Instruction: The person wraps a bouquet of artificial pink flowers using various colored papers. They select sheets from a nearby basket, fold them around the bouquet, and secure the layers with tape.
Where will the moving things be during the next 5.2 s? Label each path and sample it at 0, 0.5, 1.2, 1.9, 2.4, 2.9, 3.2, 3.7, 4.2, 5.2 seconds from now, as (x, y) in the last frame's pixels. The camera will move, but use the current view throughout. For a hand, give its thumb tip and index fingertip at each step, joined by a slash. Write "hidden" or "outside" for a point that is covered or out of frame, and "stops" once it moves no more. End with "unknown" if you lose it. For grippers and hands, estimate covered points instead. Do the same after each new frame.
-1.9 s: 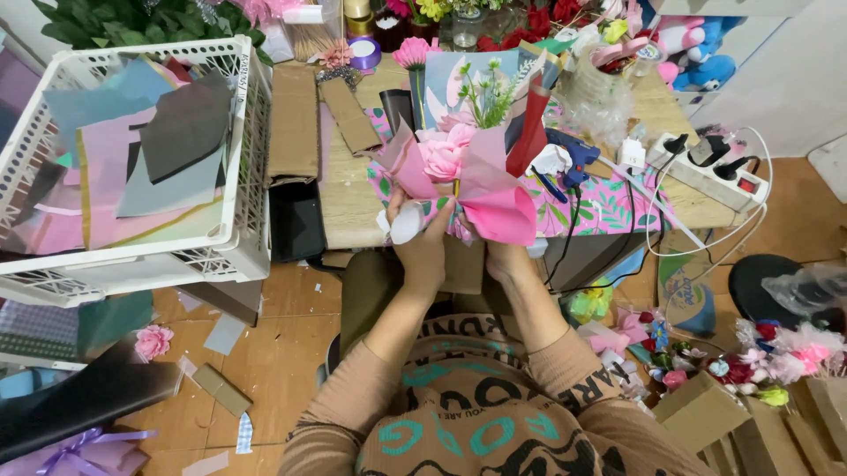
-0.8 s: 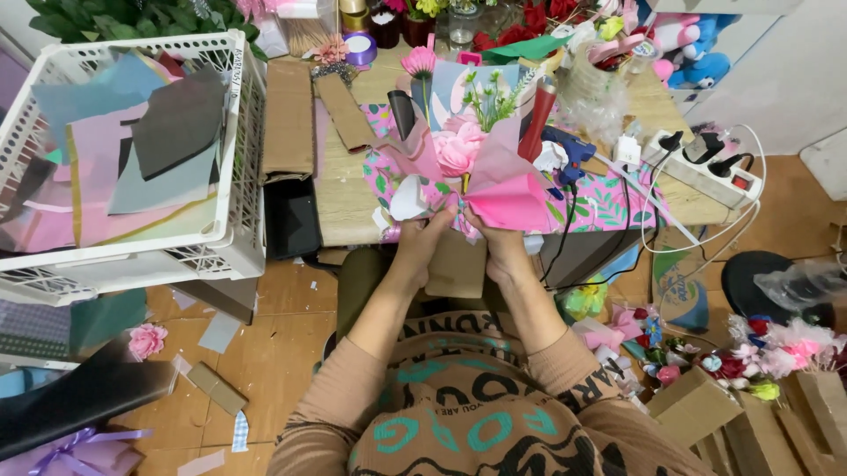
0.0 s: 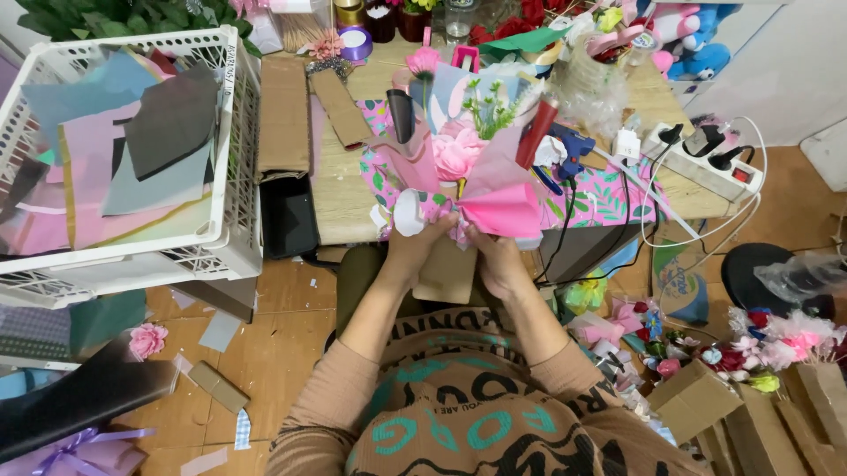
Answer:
paper-wrapped pink flower bouquet: (461, 175) (447, 178) (466, 205) (439, 173) (438, 160) (448, 159) (446, 159) (454, 163) (496, 165) (350, 114)
pink tape dispenser: (464, 59) (464, 59) (464, 59) (464, 59) hidden hidden hidden hidden hidden (457, 83)
left hand: (474, 212)/(428, 193) (452, 230)/(427, 213) (459, 232)/(449, 231) (440, 212)/(414, 194) (441, 204)/(415, 189) (461, 205)/(418, 183) (459, 204)/(416, 181) (464, 197)/(433, 171) (480, 205)/(445, 180) (362, 156)/(357, 169)
right hand: (464, 224)/(472, 207) (438, 221)/(432, 189) (404, 171)/(416, 167) (503, 186)/(519, 186) (502, 222)/(503, 212) (438, 262)/(442, 220) (443, 259)/(445, 216) (444, 211)/(461, 182) (480, 193)/(490, 189) (452, 136)/(464, 111)

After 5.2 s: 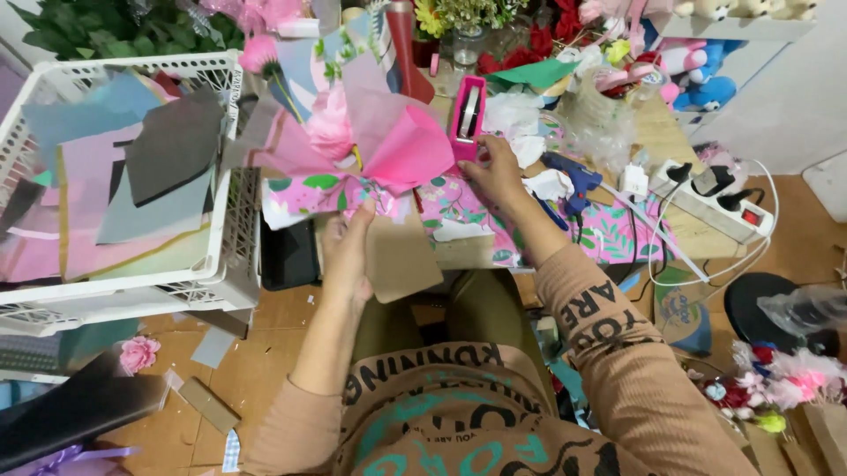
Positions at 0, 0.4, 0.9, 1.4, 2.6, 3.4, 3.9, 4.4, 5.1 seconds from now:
paper-wrapped pink flower bouquet: (360, 152) (352, 187) (380, 161) (512, 201) (526, 200) (520, 203) (509, 194) (503, 190) (501, 188)
pink tape dispenser: (467, 116) (455, 147) (428, 161) (403, 176) stops
left hand: (371, 195)/(364, 206) (388, 210)/(380, 221) (389, 204)/(385, 215) (480, 234)/(465, 224) (498, 230)/(480, 217) (436, 202)/(427, 205) (442, 187)/(436, 194) (441, 189)/(437, 194) (440, 178)/(429, 180)
right hand: (460, 168)/(473, 144) (445, 183)/(461, 170) (467, 213)/(468, 196) (502, 250)/(506, 226) (504, 216)/(507, 221) (500, 213)/(504, 223) (486, 207)/(501, 219) (480, 208)/(490, 217) (478, 205)/(488, 213)

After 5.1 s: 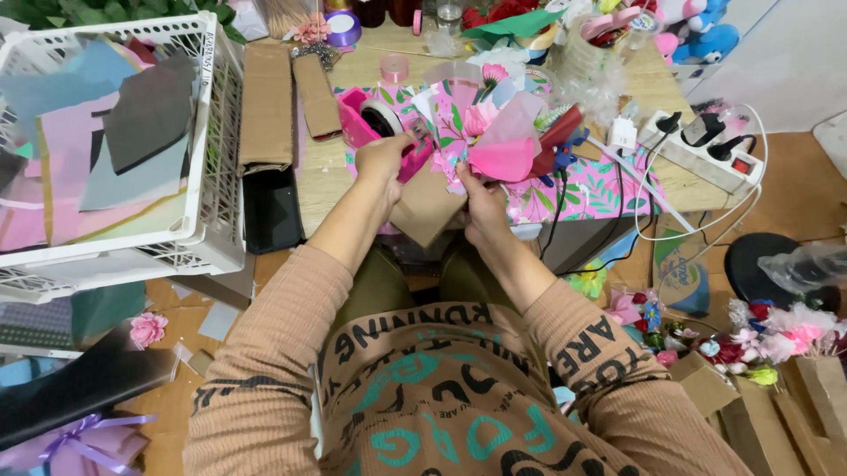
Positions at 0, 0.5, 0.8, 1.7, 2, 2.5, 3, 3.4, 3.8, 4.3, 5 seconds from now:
paper-wrapped pink flower bouquet: (479, 140) (478, 142) (478, 138) (472, 135) stops
left hand: (416, 133)/(406, 136) (407, 120)/(398, 122) (405, 101)/(392, 107) (426, 118)/(417, 122) (426, 111)/(418, 112) (443, 150)/(439, 151) (448, 140)/(443, 139) (445, 143)/(443, 141) (458, 151)/(453, 154) (457, 168)/(452, 169) (457, 172)/(454, 172)
right hand: (454, 158)/(468, 168) (455, 160)/(471, 172) (456, 158)/(471, 171) (454, 154)/(465, 165) (452, 153)/(464, 164) (449, 155)/(459, 168) (446, 151)/(457, 164) (443, 150)/(453, 164) (441, 157)/(452, 169) (439, 153)/(452, 165) (436, 145)/(450, 162)

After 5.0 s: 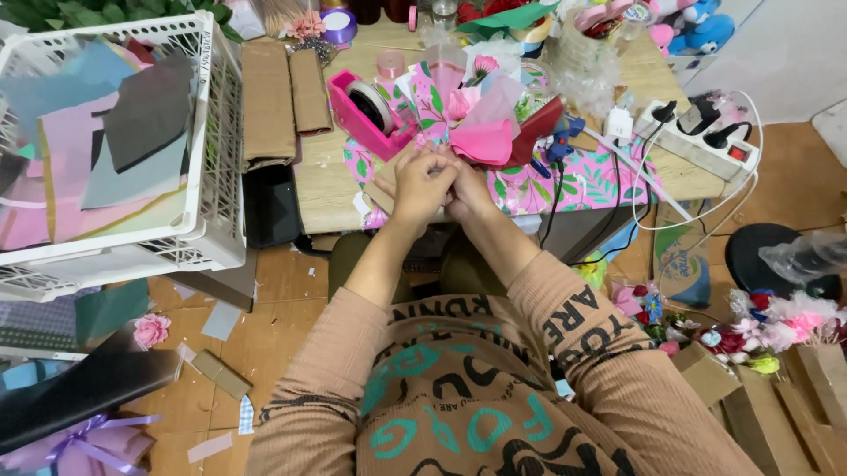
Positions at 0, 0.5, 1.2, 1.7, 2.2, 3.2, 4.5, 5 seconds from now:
left hand: (456, 166)/(453, 166) (462, 164)/(460, 163) (466, 165)/(464, 169) (468, 167)/(468, 178) (465, 166)/(462, 178) (465, 183)/(450, 170) (456, 195)/(448, 163) (457, 197)/(447, 165)
right hand: (435, 140)/(449, 157) (463, 167)/(450, 167) (470, 173)/(466, 177) (472, 172)/(466, 173) (469, 175)/(465, 174) (482, 175)/(489, 187) (483, 187)/(483, 190) (477, 187)/(477, 194)

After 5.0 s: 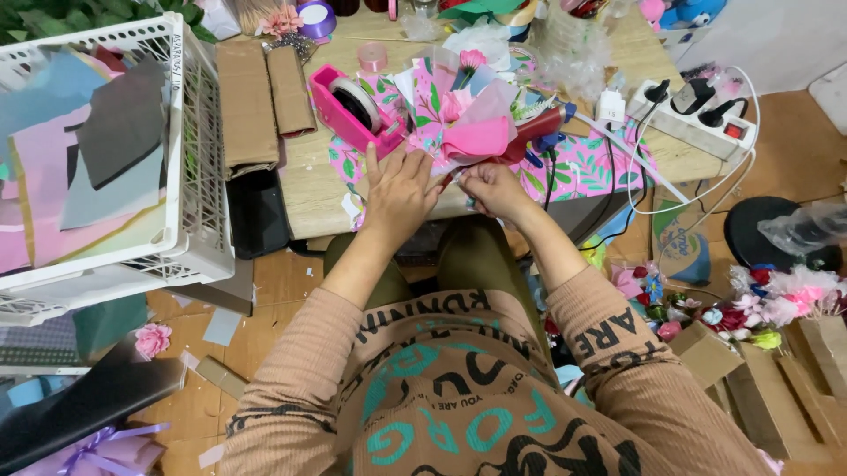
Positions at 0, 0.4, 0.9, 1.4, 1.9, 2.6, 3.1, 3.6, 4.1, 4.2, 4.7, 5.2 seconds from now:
paper-wrapped pink flower bouquet: (458, 126) (459, 126) (460, 122) (456, 118) (459, 116) (458, 111) (456, 113) (458, 120) (468, 121) (468, 122) (501, 152) (525, 171)
left hand: (442, 190)/(430, 158) (441, 191)/(429, 158) (427, 202)/(430, 159) (431, 199)/(431, 158) (436, 199)/(436, 157) (439, 198)/(435, 154) (441, 195)/(431, 154) (394, 152)/(379, 133) (399, 147)/(394, 134) (399, 146)/(394, 133) (401, 140)/(394, 132) (401, 131)/(393, 117)
right hand: (462, 180)/(462, 186) (456, 178)/(456, 184) (456, 172)/(458, 180) (455, 166)/(453, 172) (450, 146)/(442, 164) (456, 145)/(449, 162) (457, 149)/(451, 163) (455, 151)/(453, 163) (462, 160)/(460, 168) (462, 161)/(457, 168) (489, 188)/(487, 190) (512, 210)/(495, 204)

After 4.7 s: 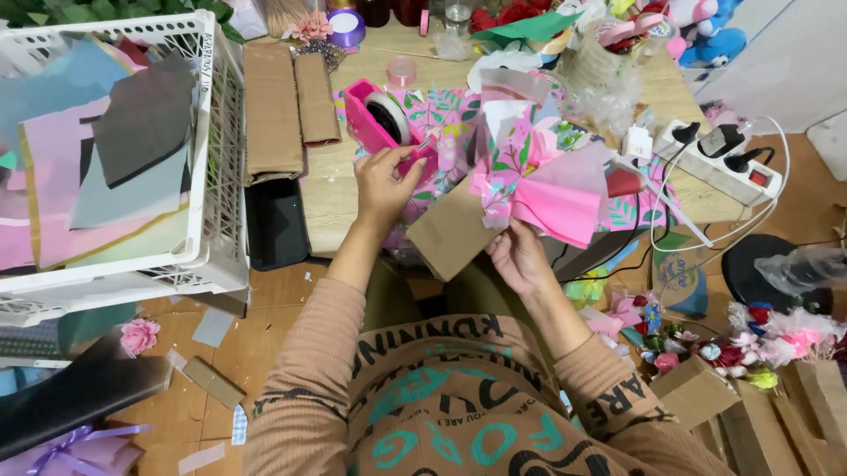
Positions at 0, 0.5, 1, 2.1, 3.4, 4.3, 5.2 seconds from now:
paper-wrapped pink flower bouquet: (523, 182) (544, 203) (545, 202) (540, 201) (535, 197) (552, 197) (542, 194)
left hand: (424, 163)/(417, 154) (425, 155)/(420, 141) (426, 148)/(426, 144) (425, 145)/(428, 151) (426, 149)/(429, 152) (425, 161)/(425, 165) (418, 212)/(422, 220)
right hand: (507, 217)/(505, 219) (527, 241)/(511, 233) (526, 248)/(515, 242) (525, 244)/(515, 242) (520, 232)/(507, 223) (535, 232)/(516, 225) (536, 250)/(498, 239)

